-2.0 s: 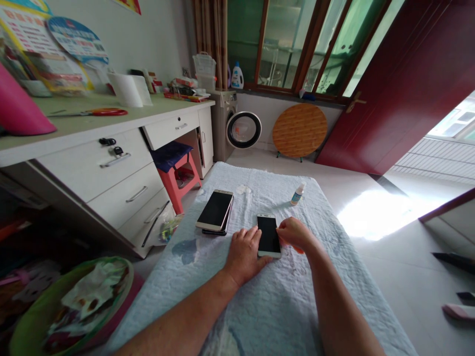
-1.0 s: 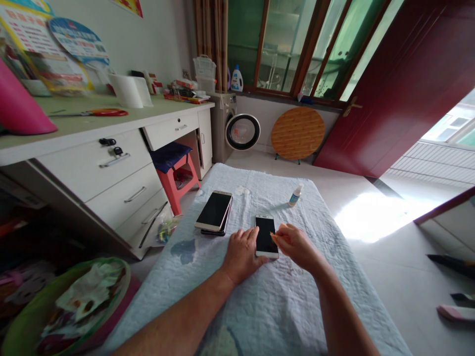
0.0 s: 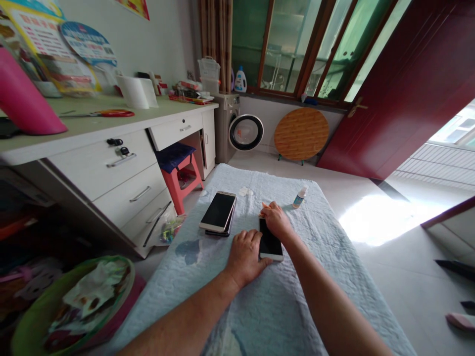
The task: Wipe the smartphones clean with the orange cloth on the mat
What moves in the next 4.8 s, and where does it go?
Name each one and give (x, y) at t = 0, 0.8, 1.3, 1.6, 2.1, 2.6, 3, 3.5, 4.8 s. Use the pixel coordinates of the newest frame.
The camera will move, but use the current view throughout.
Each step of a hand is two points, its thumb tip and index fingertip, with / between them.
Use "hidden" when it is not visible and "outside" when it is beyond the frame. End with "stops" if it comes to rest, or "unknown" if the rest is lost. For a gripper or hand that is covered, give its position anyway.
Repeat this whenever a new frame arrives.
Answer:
orange cloth: (266, 207) (258, 209) (255, 221) (259, 228) (263, 239) (261, 241) (264, 249) (277, 251) hidden
left hand: (276, 260)/(263, 237) (273, 259)/(264, 238) (270, 259)/(259, 236) (266, 256)/(257, 227) (263, 253)/(260, 220) (254, 259)/(259, 221) (249, 253)/(263, 229) (260, 253)/(267, 238) (262, 252)/(268, 238)
right hand: (264, 213)/(261, 215) (260, 218)/(258, 221) (257, 231)/(255, 235) (259, 241)/(256, 243) (263, 254)/(252, 253) (264, 256)/(259, 261) (268, 262)/(263, 268) (276, 266)/(276, 276) (266, 258)/(263, 262)

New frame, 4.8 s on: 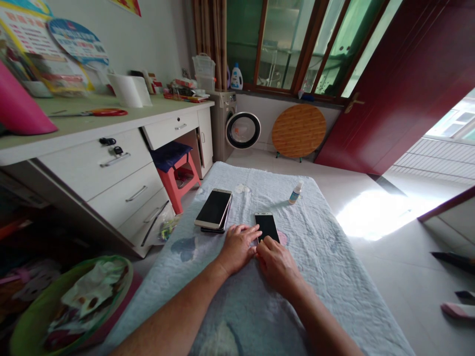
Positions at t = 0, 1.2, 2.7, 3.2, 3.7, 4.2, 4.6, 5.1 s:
orange cloth: hidden hidden (272, 237) (278, 232) (278, 232) (282, 244) stops
left hand: (258, 248)/(264, 234) (257, 248)/(264, 234) (268, 258)/(263, 232) stops
right hand: (261, 254)/(259, 257) (259, 253)/(257, 255) (276, 238)/(269, 240) (280, 231)/(277, 229) (279, 230)/(278, 229) (279, 233)/(278, 234) (277, 236)/(276, 234) (281, 232)/(281, 231)

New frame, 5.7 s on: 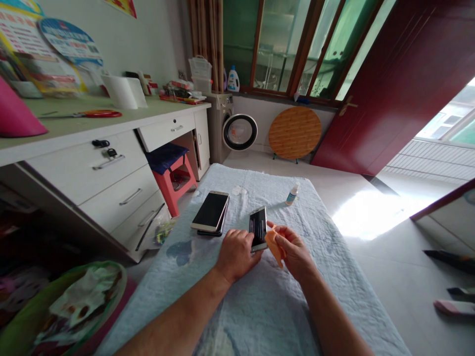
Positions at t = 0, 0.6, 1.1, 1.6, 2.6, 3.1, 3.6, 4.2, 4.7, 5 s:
orange cloth: (275, 246) (269, 251) (271, 252) (271, 253) (272, 243) (264, 241) (266, 213) (257, 221) (261, 224) (263, 219)
left hand: (264, 249)/(254, 245) (255, 247)/(256, 231) (256, 247)/(253, 222) (255, 251)/(253, 229) (257, 257)/(257, 235) (264, 254)/(257, 243) (265, 260)/(257, 241) (266, 259)/(257, 239) (266, 260)/(258, 238) (261, 258)/(257, 238)
right hand: (277, 235)/(276, 233) (269, 241)/(269, 238) (266, 239)/(268, 239) (268, 240)/(269, 238) (269, 240)/(268, 241) (260, 245)/(257, 251) (262, 219)/(258, 222) (258, 220)/(254, 223) (261, 226)/(256, 229) (264, 219)/(259, 221)

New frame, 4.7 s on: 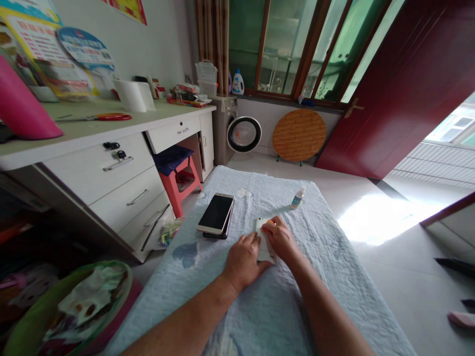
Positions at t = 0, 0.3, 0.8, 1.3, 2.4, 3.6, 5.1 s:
orange cloth: (266, 227) (268, 222) (272, 222) (284, 255) (276, 215) (266, 215) (261, 234)
right hand: (266, 230)/(261, 232) (269, 222)/(264, 224) (273, 223)/(269, 225) (274, 245)/(269, 246) (271, 219)/(268, 223) (267, 217)/(263, 219) (265, 236)/(258, 238)

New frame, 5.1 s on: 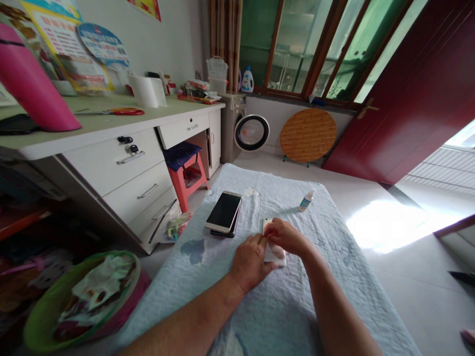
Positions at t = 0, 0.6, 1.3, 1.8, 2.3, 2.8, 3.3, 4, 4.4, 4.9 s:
orange cloth: (268, 235) (278, 221) (267, 212) (259, 227) (262, 208) (260, 214) (258, 224) (263, 209) (267, 206) (283, 211)
right hand: (272, 237)/(265, 239) (277, 223)/(272, 224) (266, 220)/(260, 222) (264, 228)/(255, 226) (261, 217)/(258, 219) (261, 221)/(261, 227) (261, 234)/(260, 238) (263, 220)/(261, 225) (268, 216)/(264, 220) (282, 219)/(277, 221)

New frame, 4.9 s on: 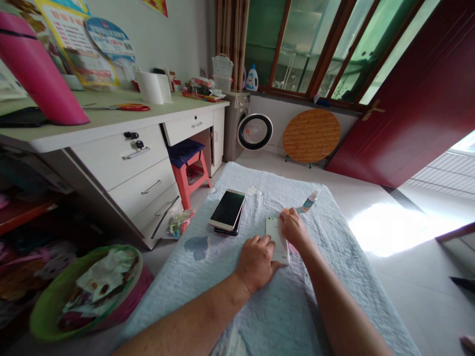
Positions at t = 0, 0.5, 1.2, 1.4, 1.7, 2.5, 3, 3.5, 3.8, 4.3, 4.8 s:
orange cloth: (286, 211) (288, 223) (305, 272) (308, 277) (311, 281) (281, 231) (277, 228) (280, 222) (278, 219) (267, 222) (272, 217)
left hand: (285, 265)/(275, 250) (284, 265)/(275, 249) (284, 264)/(276, 250) (284, 265)/(276, 251) (286, 261)/(275, 252) (277, 261)/(276, 248) stops
right hand: (285, 219)/(280, 221) (289, 225)/(284, 226) (298, 257)/(289, 256) (298, 263)/(290, 262) (298, 268)/(292, 269) (282, 230)/(279, 232) (277, 232)/(270, 230) (279, 228)/(273, 224) (278, 225)/(272, 219) (268, 236)/(259, 225) (272, 229)/(264, 219)

